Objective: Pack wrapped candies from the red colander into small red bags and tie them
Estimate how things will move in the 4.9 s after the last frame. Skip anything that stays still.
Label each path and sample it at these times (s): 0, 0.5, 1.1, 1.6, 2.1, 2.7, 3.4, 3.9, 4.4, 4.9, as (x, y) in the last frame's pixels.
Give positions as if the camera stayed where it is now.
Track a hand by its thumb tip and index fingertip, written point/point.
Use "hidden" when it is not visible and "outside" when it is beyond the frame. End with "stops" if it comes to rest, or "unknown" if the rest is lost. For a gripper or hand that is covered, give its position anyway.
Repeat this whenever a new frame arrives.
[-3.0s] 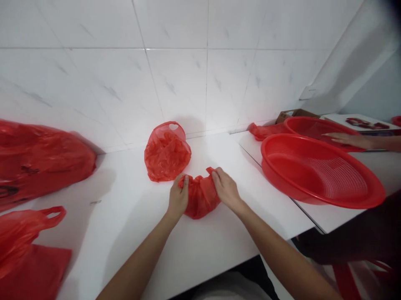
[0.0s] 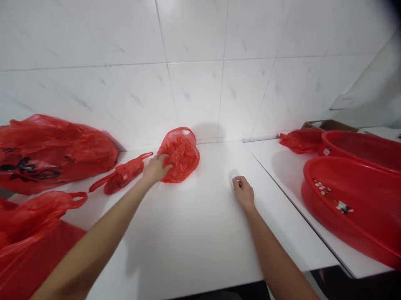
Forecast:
small red plastic bag: hidden (227, 182) (253, 153) (228, 196) (216, 212) (223, 204) (222, 257) (224, 237) (216, 223) (223, 219)
red bag holding spare bags: (179, 156) (211, 176) (204, 159) (198, 145) stops
red plastic colander: (357, 204) (357, 204) (357, 204) (357, 204) (357, 204) (389, 212) (306, 194) (303, 191) stops
yellow and black wrapped candies: (343, 207) (343, 207) (343, 207) (343, 207) (343, 207) (343, 207) (343, 207) (283, 175) (239, 221) (239, 220)
dark red candy packet: (321, 187) (321, 187) (321, 187) (321, 187) (321, 187) (321, 187) (321, 187) (321, 187) (321, 187) (275, 196)
left hand: (164, 162)/(161, 156) (214, 198)/(215, 187) (206, 179)/(207, 169) (212, 189)/(211, 181) (203, 196)/(200, 186) (196, 199)/(200, 195) (203, 211)/(198, 223) (200, 198)/(206, 205) (197, 193)/(208, 201) (199, 205)/(193, 184)
right hand: (235, 180)/(234, 182) (243, 173)/(240, 173) (263, 160)/(261, 157) (256, 182)/(257, 184) (222, 199)/(217, 199) (330, 215)/(335, 200) (281, 175)/(278, 163) (283, 168)/(276, 159) (238, 216)/(223, 200) (270, 201)/(258, 189)

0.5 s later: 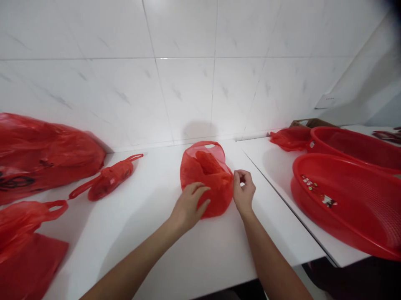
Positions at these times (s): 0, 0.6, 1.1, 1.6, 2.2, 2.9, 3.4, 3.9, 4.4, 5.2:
small red plastic bag: (221, 182) (245, 153) (221, 196) (210, 214) (216, 205) (216, 259) (218, 239) (210, 225) (217, 220) (211, 227)
red bag holding spare bags: (204, 177) (196, 159) (190, 145) stops
red plastic colander: (351, 200) (351, 200) (351, 200) (351, 200) (369, 204) (295, 190) (292, 188) stops
yellow and black wrapped candies: (328, 201) (328, 201) (328, 201) (328, 201) (328, 201) (328, 201) (274, 173) (233, 221) stops
dark red candy packet: (308, 182) (308, 182) (308, 182) (308, 182) (308, 182) (308, 182) (308, 182) (308, 182) (267, 193) (202, 206)
left hand: (207, 199)/(208, 188) (199, 179)/(199, 169) (205, 190)/(204, 182) (196, 198)/(193, 187) (189, 201)/(193, 196) (197, 213)/(191, 226) (192, 200)/(199, 207) (190, 195)/(201, 203) (192, 208)/(185, 186) (189, 201)/(189, 209)
right hand: (235, 173)/(233, 173) (255, 159)/(253, 156) (248, 181)/(249, 183) (216, 200)/(211, 200) (317, 209)/(321, 195) (272, 173)/(268, 162) (274, 166)/(267, 158) (232, 218)/(217, 201) (262, 199)/(250, 187) (211, 211)/(204, 203)

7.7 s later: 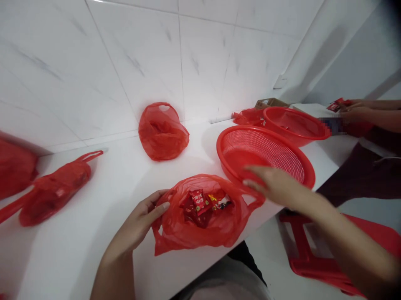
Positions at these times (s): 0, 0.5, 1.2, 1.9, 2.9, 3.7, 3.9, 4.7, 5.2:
small red plastic bag: (202, 214) (203, 217) (202, 214) (182, 188) (176, 196) (171, 188) (171, 188) (176, 183) (176, 183)
left hand: (170, 202)/(176, 189) (171, 204)/(168, 187) (97, 172)/(110, 172) (166, 135)/(164, 106) (161, 183)/(176, 181) (140, 180)/(148, 184) (153, 173)/(158, 177) (159, 171)/(160, 174) (159, 173)/(160, 174)
right hand: (242, 182)/(239, 170) (250, 185)/(242, 172) (288, 139)/(286, 127) (217, 101)/(213, 89) (181, 163)/(169, 161) (197, 164)/(195, 170) (180, 170)/(185, 170) (184, 164)/(188, 165) (185, 164)/(188, 165)

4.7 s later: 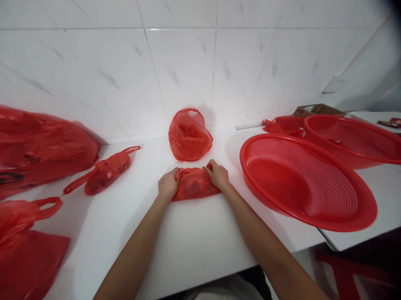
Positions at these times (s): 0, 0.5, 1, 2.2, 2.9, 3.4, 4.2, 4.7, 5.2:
small red plastic bag: (194, 184) (195, 184) (194, 185) (196, 184) (203, 182) (171, 161) (111, 194) hidden hidden
left hand: (181, 170)/(181, 173) (180, 172)/(182, 173) (181, 168)/(181, 174) (179, 169)/(180, 180) (194, 163)/(192, 154) (174, 142)/(172, 146) (120, 162)/(113, 161) unknown
right hand: (205, 167)/(208, 169) (205, 167)/(208, 169) (202, 169)/(209, 170) (210, 163)/(216, 170) (215, 159)/(217, 165) (218, 157)/(219, 159) (214, 161)/(215, 162) stops

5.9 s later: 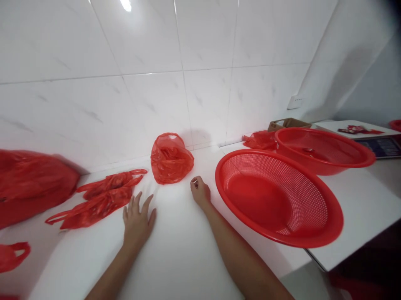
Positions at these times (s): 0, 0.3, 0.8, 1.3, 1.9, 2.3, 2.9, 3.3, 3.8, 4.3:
small red plastic bag: hidden hidden hidden hidden hidden (180, 180) (164, 198) (162, 215) (163, 205) (155, 215)
red bag holding spare bags: (171, 159) (171, 159) (171, 159) (171, 159) (179, 173) (173, 177) (151, 173) stops
left hand: (151, 208)/(149, 195) (156, 201)/(152, 189) (163, 190)/(163, 182) (162, 190)/(163, 183) (167, 194)/(161, 178) (162, 192)/(164, 182) (125, 180)/(125, 171) (166, 223)/(166, 218) (161, 197)/(159, 201) (120, 176)/(118, 183)
right hand: (192, 183)/(192, 183) (191, 181)/(189, 186) (190, 184)/(191, 189) (190, 184)/(191, 187) (173, 190)/(174, 184) (192, 168)/(195, 173) (196, 183)/(197, 186) (164, 216)/(160, 212) (179, 208)/(177, 197) (177, 211)/(176, 210)

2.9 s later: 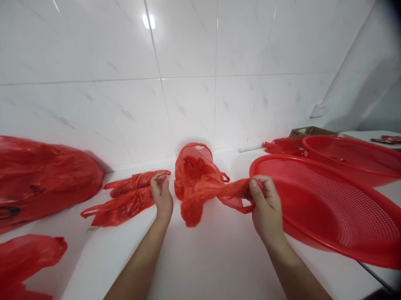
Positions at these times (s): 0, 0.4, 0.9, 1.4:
small red plastic bag: (213, 197) (218, 215) (215, 204) (201, 215)
left hand: (164, 177)/(162, 169) (227, 223)/(220, 219) (214, 195)/(209, 199) (170, 171)/(168, 177)
right hand: (252, 181)/(250, 186) (221, 215)/(217, 211) (235, 207)/(232, 195) (219, 214)/(214, 213)

